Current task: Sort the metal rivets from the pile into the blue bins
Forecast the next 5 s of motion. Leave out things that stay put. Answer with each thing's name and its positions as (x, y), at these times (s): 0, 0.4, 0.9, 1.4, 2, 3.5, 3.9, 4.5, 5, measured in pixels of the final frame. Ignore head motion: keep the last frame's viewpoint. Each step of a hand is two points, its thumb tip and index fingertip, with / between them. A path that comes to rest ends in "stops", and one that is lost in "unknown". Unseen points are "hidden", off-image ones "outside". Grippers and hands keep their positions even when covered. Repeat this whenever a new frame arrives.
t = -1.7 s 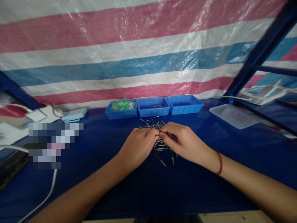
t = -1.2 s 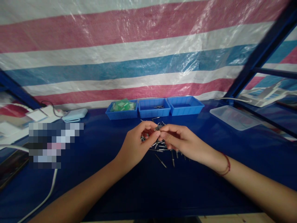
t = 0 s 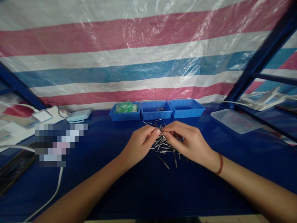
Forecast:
silver metal rivet: hidden hidden hidden (154, 133) (160, 130) hidden hidden hidden hidden
left hand: (159, 132)/(161, 135) (146, 128)/(151, 126) (150, 134)/(156, 134) (154, 135)/(158, 131) (158, 133)/(160, 131) (146, 127)/(150, 125) (152, 130)/(154, 129) (157, 140)/(160, 135) (159, 135)/(160, 135)
right hand: (167, 134)/(162, 134) (162, 110)/(160, 102) (167, 131)/(162, 134) (166, 131)/(163, 133) (160, 133)/(159, 139) (164, 117)/(163, 116) (170, 132)/(164, 135) (167, 132)/(162, 134) (165, 131)/(162, 134)

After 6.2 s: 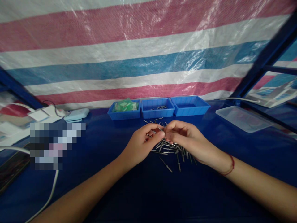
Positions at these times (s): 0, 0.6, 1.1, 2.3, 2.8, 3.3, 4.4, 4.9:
silver metal rivet: hidden hidden hidden hidden hidden (161, 130) (162, 131) (158, 99)
left hand: (163, 133)/(164, 131) (161, 131)/(161, 128) (161, 130)/(163, 134) (144, 141)/(144, 144) (147, 142)/(147, 147) (158, 130)/(157, 132) (160, 133)/(160, 132) (149, 124)/(149, 118)
right hand: (165, 136)/(168, 138) (165, 133)/(163, 130) (167, 136)/(169, 137) (172, 126)/(168, 128) (171, 131)/(167, 134) (164, 136)/(163, 134) (165, 136)/(162, 136) (160, 100)/(160, 102)

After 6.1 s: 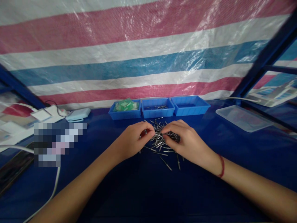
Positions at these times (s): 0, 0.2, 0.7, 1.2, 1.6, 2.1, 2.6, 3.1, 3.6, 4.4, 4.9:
silver metal rivet: (155, 133) (160, 128) (161, 131) (163, 131) (163, 116) hidden hidden hidden hidden hidden hidden
silver metal rivet: hidden hidden hidden hidden hidden hidden hidden hidden (151, 147) (163, 130) (163, 130)
left hand: (153, 133)/(153, 135) (158, 129)/(158, 131) (161, 135)/(162, 133) (160, 134)/(161, 133) (157, 129)/(154, 125) (144, 129)/(145, 130) (145, 143)/(142, 146) (147, 145)/(148, 148) (146, 144)/(145, 150) (160, 134)/(161, 133) (160, 134)/(159, 132)
right hand: (164, 136)/(161, 135) (161, 136)/(161, 134) (164, 135)/(161, 130) (164, 134)/(163, 131) (167, 118)/(164, 118) (166, 108)/(164, 107) (169, 128)/(165, 127) (168, 132)/(163, 133) (168, 134)/(163, 135) (164, 134)/(163, 136) (165, 133)/(162, 132)

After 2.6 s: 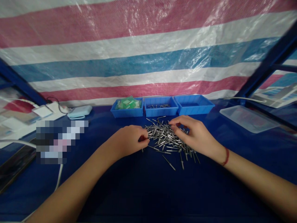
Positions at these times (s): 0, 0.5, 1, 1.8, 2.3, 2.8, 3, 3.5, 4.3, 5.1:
silver metal rivet: hidden hidden (153, 146) (168, 129) (167, 129) (170, 102) hidden hidden hidden hidden
left hand: (148, 141)/(144, 144) (150, 143)/(150, 146) (149, 143)/(148, 148) (164, 133)/(165, 132) (164, 132)/(163, 130) (158, 127)/(158, 118) (152, 127)/(155, 123) (156, 138)/(156, 138) (157, 132)/(157, 134) (163, 130)/(162, 129)
right hand: (173, 127)/(169, 126) (172, 131)/(167, 132) (171, 133)/(167, 133) (169, 133)/(167, 135) (170, 132)/(166, 131) (173, 105)/(170, 108) (170, 102)/(168, 100) (171, 121)/(167, 119) (166, 129)/(162, 129) (166, 127)/(162, 128)

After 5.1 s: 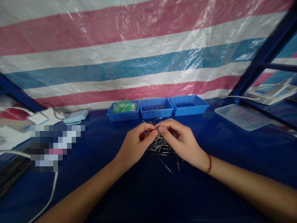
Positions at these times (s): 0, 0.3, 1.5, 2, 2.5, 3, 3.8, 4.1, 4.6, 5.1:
silver metal rivet: hidden hidden hidden hidden hidden hidden (160, 130) (161, 130) (161, 132) (162, 113)
left hand: (157, 132)/(157, 132) (154, 132)/(153, 130) (142, 130)/(146, 130) (150, 143)/(151, 144) (155, 146)/(153, 147) (151, 139)/(151, 139) (159, 133)/(158, 133) (159, 134)/(159, 132) (158, 133)/(161, 133) (154, 131)/(156, 125)
right hand: (159, 130)/(156, 131) (159, 130)/(155, 127) (171, 116)/(169, 119) (169, 141)/(168, 144) (164, 139)/(164, 145) (162, 139)/(162, 143) (162, 133)/(161, 141) (161, 133)/(162, 139) (164, 137)/(162, 137) (166, 115)/(166, 116)

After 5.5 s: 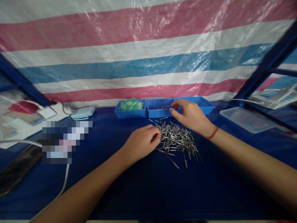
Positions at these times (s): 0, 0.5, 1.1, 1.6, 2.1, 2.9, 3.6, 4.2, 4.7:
silver metal rivet: hidden hidden (168, 133) (170, 130) (171, 129) (165, 98) hidden hidden hidden
left hand: (159, 135)/(159, 139) (161, 141)/(161, 143) (165, 133)/(166, 134) (168, 132)/(169, 131) (167, 133)/(168, 132) (158, 133)/(158, 135) (157, 141)/(155, 143) (162, 135)/(162, 136) (168, 132)/(167, 130)
right hand: (171, 109)/(171, 107) (177, 127)/(173, 125) (172, 137)/(167, 139) (172, 134)/(170, 138) (173, 132)/(171, 131) (168, 98)/(169, 99) (176, 122)/(174, 126) (169, 134)/(167, 137) (170, 133)/(167, 136)

